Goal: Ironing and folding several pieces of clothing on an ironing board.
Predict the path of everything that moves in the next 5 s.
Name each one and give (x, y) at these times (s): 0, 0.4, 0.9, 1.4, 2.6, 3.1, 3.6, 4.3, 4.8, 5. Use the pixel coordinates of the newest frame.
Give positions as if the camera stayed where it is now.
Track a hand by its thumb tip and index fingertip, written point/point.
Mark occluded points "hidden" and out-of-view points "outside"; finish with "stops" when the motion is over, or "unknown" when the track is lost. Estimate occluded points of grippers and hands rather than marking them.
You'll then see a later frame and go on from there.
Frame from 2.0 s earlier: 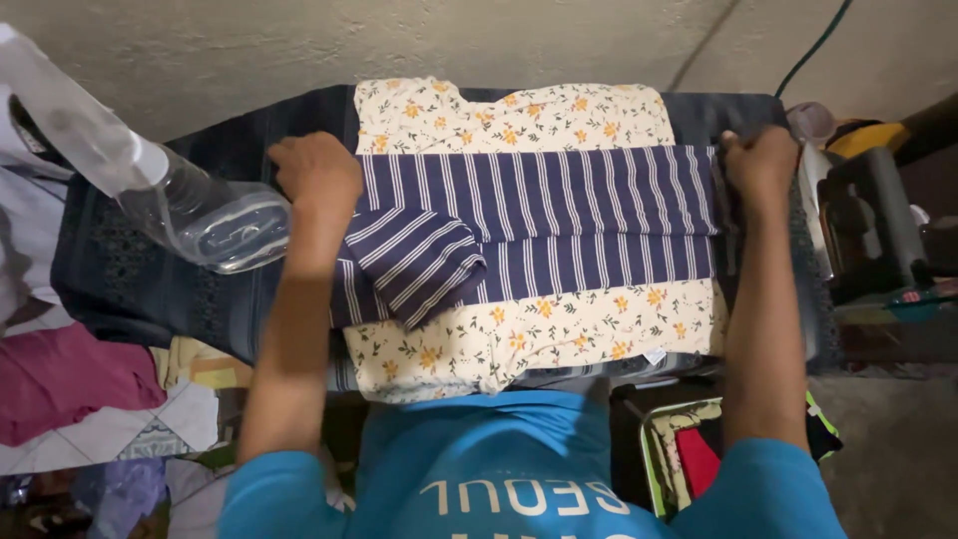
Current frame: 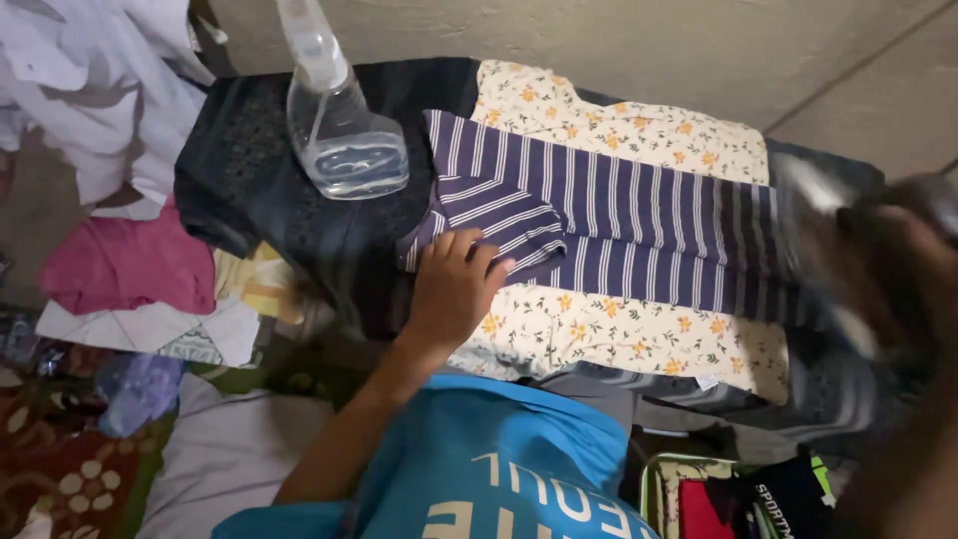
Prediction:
clothes iron with green cord: (846, 262) (558, 175) (500, 127) (580, 174) (710, 184) (726, 232) (676, 187) (649, 194) (801, 253) (812, 268)
left hand: (512, 273)/(496, 251) (501, 264)/(486, 249) (494, 257)/(481, 239) (495, 258)/(479, 238) (573, 246)/(559, 215) (565, 229)/(571, 213) (566, 228)/(568, 216) (593, 214)/(583, 189) (633, 206)/(632, 156) (634, 213)/(633, 159)
right hand: (843, 206)/(888, 217) (537, 154)/(578, 137) (468, 94)/(523, 67) (554, 166)/(603, 139) (686, 171)/(745, 144) (712, 233)/(762, 202) (652, 180)/(708, 159) (629, 184)/(687, 175) (783, 241)/(850, 229) (794, 255)/(865, 251)

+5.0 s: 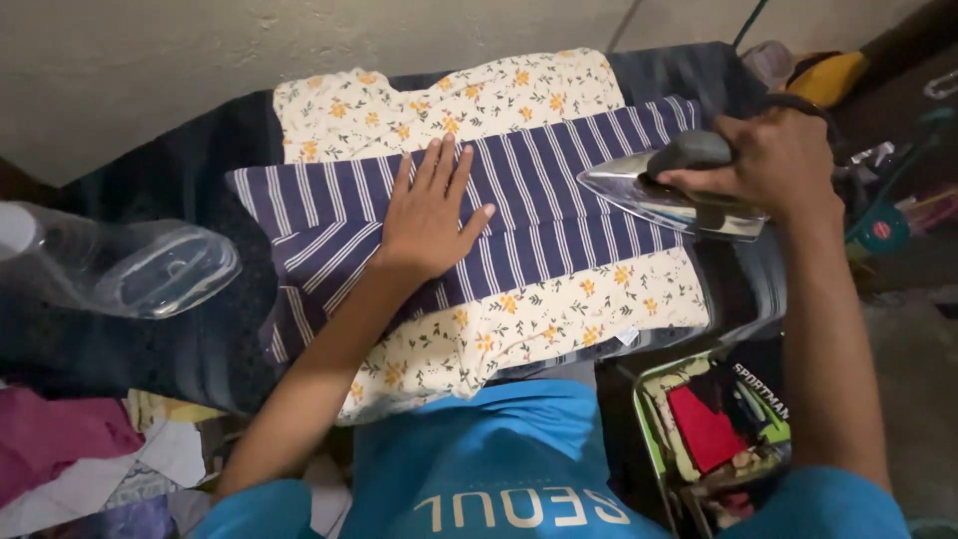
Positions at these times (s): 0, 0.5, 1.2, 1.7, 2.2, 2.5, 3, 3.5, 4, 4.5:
clothes iron with green cord: (689, 183) (672, 118) (577, 138) (568, 149) (621, 197) (570, 197) (624, 162) (704, 194) (749, 160) (815, 174)
left hand: (489, 209)/(464, 149) (490, 208)/(462, 146) (491, 216)/(421, 143) (493, 217)/(427, 145) (494, 213)/(428, 148) (492, 217)/(425, 149) (493, 219)/(458, 150) (490, 219)/(468, 155) (493, 217)/(471, 156) (491, 220)/(481, 162)
right hand: (663, 184)/(729, 150) (665, 105)/(719, 79) (555, 137)/(607, 103) (530, 128)/(600, 110) (592, 162)/(661, 165) (549, 164)/(606, 182) (601, 119)/(663, 129) (678, 162)/(752, 173) (737, 112)/(803, 131) (806, 133)/(856, 153)

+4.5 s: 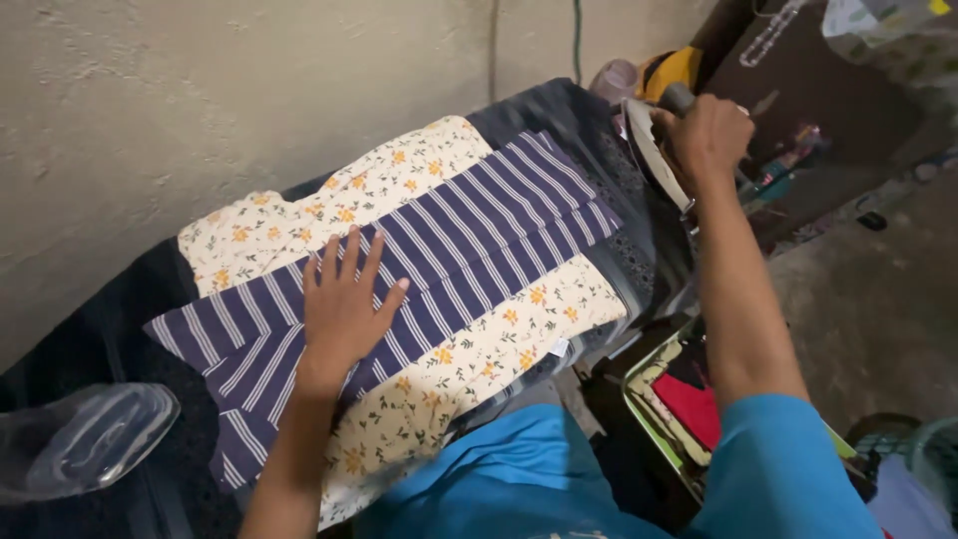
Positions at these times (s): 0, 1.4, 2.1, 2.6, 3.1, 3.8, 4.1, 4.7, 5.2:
navy and white striped shirt: (407, 281) (384, 301) (337, 327) (330, 325) stops
clothes iron with green cord: (671, 147) (655, 151) (655, 151) (655, 151) (658, 138) (488, 247) (422, 245) (388, 258) (397, 321)
left hand: (403, 283)/(376, 234) (382, 273)/(369, 233) (363, 270)/(315, 210) (410, 287)/(353, 238) (418, 296)/(365, 234) (403, 290)/(369, 263) (377, 279)/(352, 265) (305, 258)/(284, 235) (261, 252)/(264, 234)
right hand: (651, 115)/(697, 118) (495, 189)/(499, 158) (409, 272)/(420, 217) (409, 283)/(406, 220) (644, 109)/(682, 87) (467, 223)/(510, 192) (386, 220)/(435, 196) (344, 232)/(392, 205) (369, 313)/(419, 281)

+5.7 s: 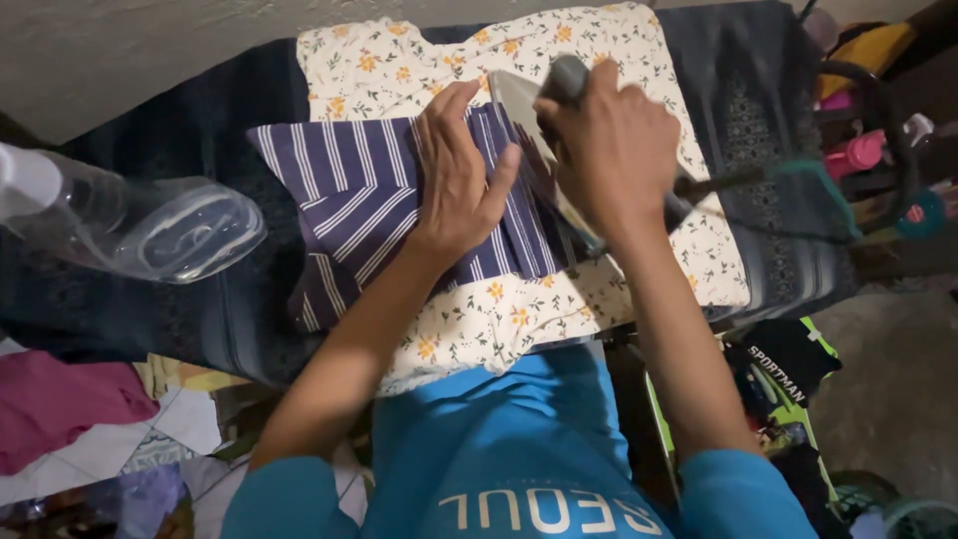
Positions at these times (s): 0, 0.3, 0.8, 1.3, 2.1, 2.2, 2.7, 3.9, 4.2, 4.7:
navy and white striped shirt: (442, 210) (442, 210) (442, 210) (442, 210) (442, 210) (442, 210) (462, 207) (475, 204) stops
clothes iron with green cord: (561, 157) (562, 113) (614, 159) (622, 146) (697, 199) (731, 189) (773, 183) (773, 183) (773, 183) (669, 172)
left hand: (510, 145)/(472, 87) (545, 187)/(494, 89) (545, 198)/(506, 100) (538, 195)/(523, 119) (538, 195)/(523, 124) (539, 195)/(525, 123) (538, 190)/(519, 118) (431, 179)/(404, 132) (430, 234)/(379, 173) (447, 260)/(387, 210)
right hand: (537, 107)/(604, 104) (528, 59)/(590, 53) (576, 101)/(642, 97) (595, 92)/(662, 90) (668, 142)/(746, 146) (702, 132)/(780, 136) (603, 167)/(634, 162) (456, 225)/(477, 144) (710, 143)/(788, 99) (662, 133)/(738, 132)

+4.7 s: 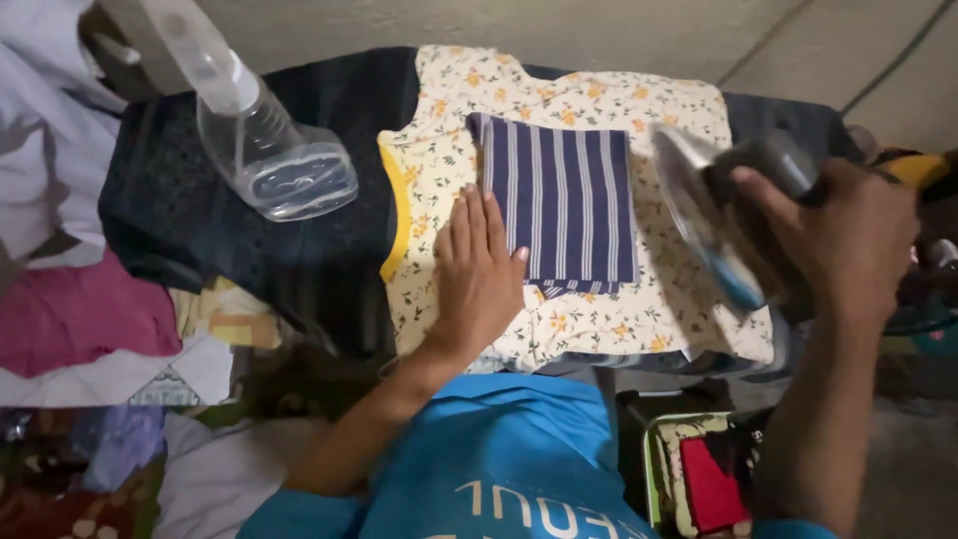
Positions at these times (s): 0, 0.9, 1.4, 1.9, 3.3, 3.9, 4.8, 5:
navy and white striped shirt: (557, 205) (557, 205) (557, 205) (557, 205) (586, 186) (594, 244) (569, 273) (569, 273)
clothes iron with green cord: (741, 217) (573, 153) (624, 214) (525, 274) (740, 209) (745, 204) (575, 225) (537, 265)
left hand: (523, 252)/(487, 195) (518, 257)/(465, 206) (487, 236)/(453, 191) (444, 266)/(412, 195) (572, 226)/(600, 195) (531, 202)/(535, 208) (474, 237)/(469, 204) (453, 220)/(445, 189)
right hand: (739, 184)/(804, 200) (546, 112)/(606, 114) (608, 186)/(657, 185) (503, 284)/(557, 259) (735, 161)/(799, 180) (738, 156)/(799, 180) (547, 199)/(612, 211) (508, 254)/(573, 261)

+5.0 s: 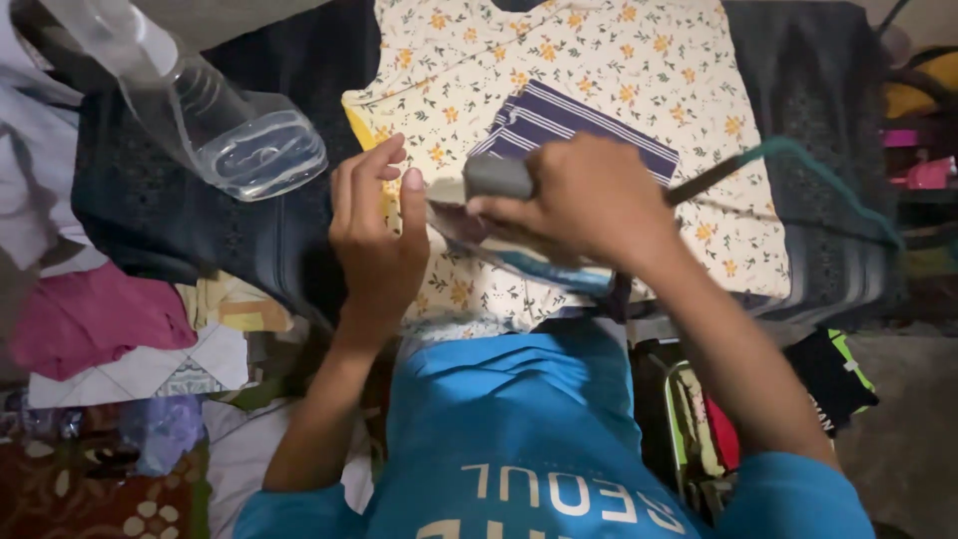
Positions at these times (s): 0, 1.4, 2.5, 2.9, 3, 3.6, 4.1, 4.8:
navy and white striped shirt: (569, 180) (570, 197) (772, 446) (831, 371) (845, 360) (813, 339) (756, 336) (747, 353)
clothes iron with green cord: (516, 217) (758, 133) (758, 133) (758, 133) (758, 133) hidden hidden hidden
left hand: (414, 176)/(401, 143) (574, 210)/(527, 143) (763, 385)/(807, 359) (762, 379)/(795, 353) (761, 380)/(793, 352) (758, 369)/(772, 342) (745, 372)/(760, 343) (753, 366)/(769, 339)
right hand: (481, 208)/(555, 209) (559, 148)/(587, 117) (798, 461)/(804, 473) (840, 386)/(851, 392) (849, 377)/(857, 380) (820, 351)/(827, 367) (752, 347)/(750, 368) (739, 364)/(734, 392)

